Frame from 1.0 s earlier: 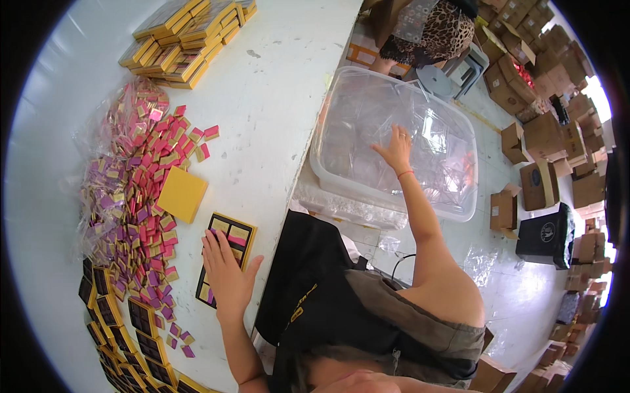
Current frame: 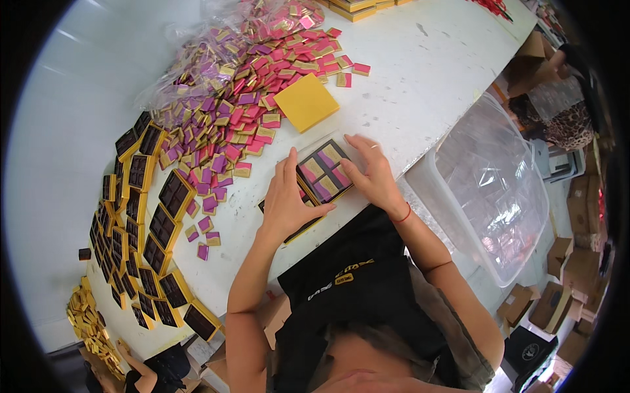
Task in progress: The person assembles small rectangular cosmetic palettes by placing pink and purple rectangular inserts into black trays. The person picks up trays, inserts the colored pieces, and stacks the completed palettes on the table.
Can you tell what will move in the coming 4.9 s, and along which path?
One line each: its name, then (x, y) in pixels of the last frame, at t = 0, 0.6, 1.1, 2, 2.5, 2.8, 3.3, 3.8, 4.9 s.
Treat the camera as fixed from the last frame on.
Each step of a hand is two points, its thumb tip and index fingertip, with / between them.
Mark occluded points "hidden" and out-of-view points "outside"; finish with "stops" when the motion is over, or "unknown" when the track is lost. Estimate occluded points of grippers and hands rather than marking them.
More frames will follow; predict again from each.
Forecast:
yellow four-compartment tray with inserts: (306, 102) (306, 102) (306, 102) (306, 102) (322, 80) (381, 100) stops
clear square plastic lid: (326, 169) (338, 164) stops
clear square plastic lid: hidden hidden (486, 163) (293, 208) stops
clear square plastic lid: hidden hidden hidden hidden hidden hidden hidden (482, 163) (378, 91)
left hand: (331, 208)/(291, 149) (321, 211)/(293, 160) (322, 208)/(301, 157) (307, 239)/(260, 191) (305, 236)/(256, 192) (305, 235)/(265, 194) (284, 230)/(255, 197) (288, 230)/(257, 198) (296, 230)/(264, 198)
right hand: (346, 161)/(351, 135) (440, 145)/(448, 135) (483, 155)/(487, 152) (298, 186)/(288, 168) (340, 69)/(318, 65) (416, 96)/(407, 89) (439, 184)/(447, 174) (473, 164)/(473, 166) (405, 101)/(413, 95)

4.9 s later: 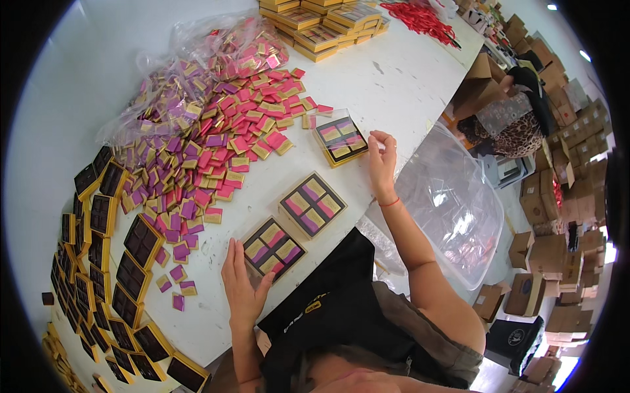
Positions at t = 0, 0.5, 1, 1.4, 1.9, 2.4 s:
yellow four-compartment tray with inserts: (342, 141) (342, 141) (341, 141) (335, 138) (338, 117) (305, 10)
clear square plastic lid: (340, 132) (335, 132) (342, 138) (336, 136) (340, 116) (306, 9)
left hand: (273, 273)/(237, 244) (273, 273)/(237, 244) (271, 274)/(239, 244) (276, 274)/(238, 243) (289, 287)/(244, 246) (250, 268)/(233, 246)
right hand: (367, 139)/(372, 133) (312, 146)/(308, 105) (327, 140)/(357, 118) (325, 153)/(347, 120) (336, 138)/(343, 109) (289, 22)/(302, 2)

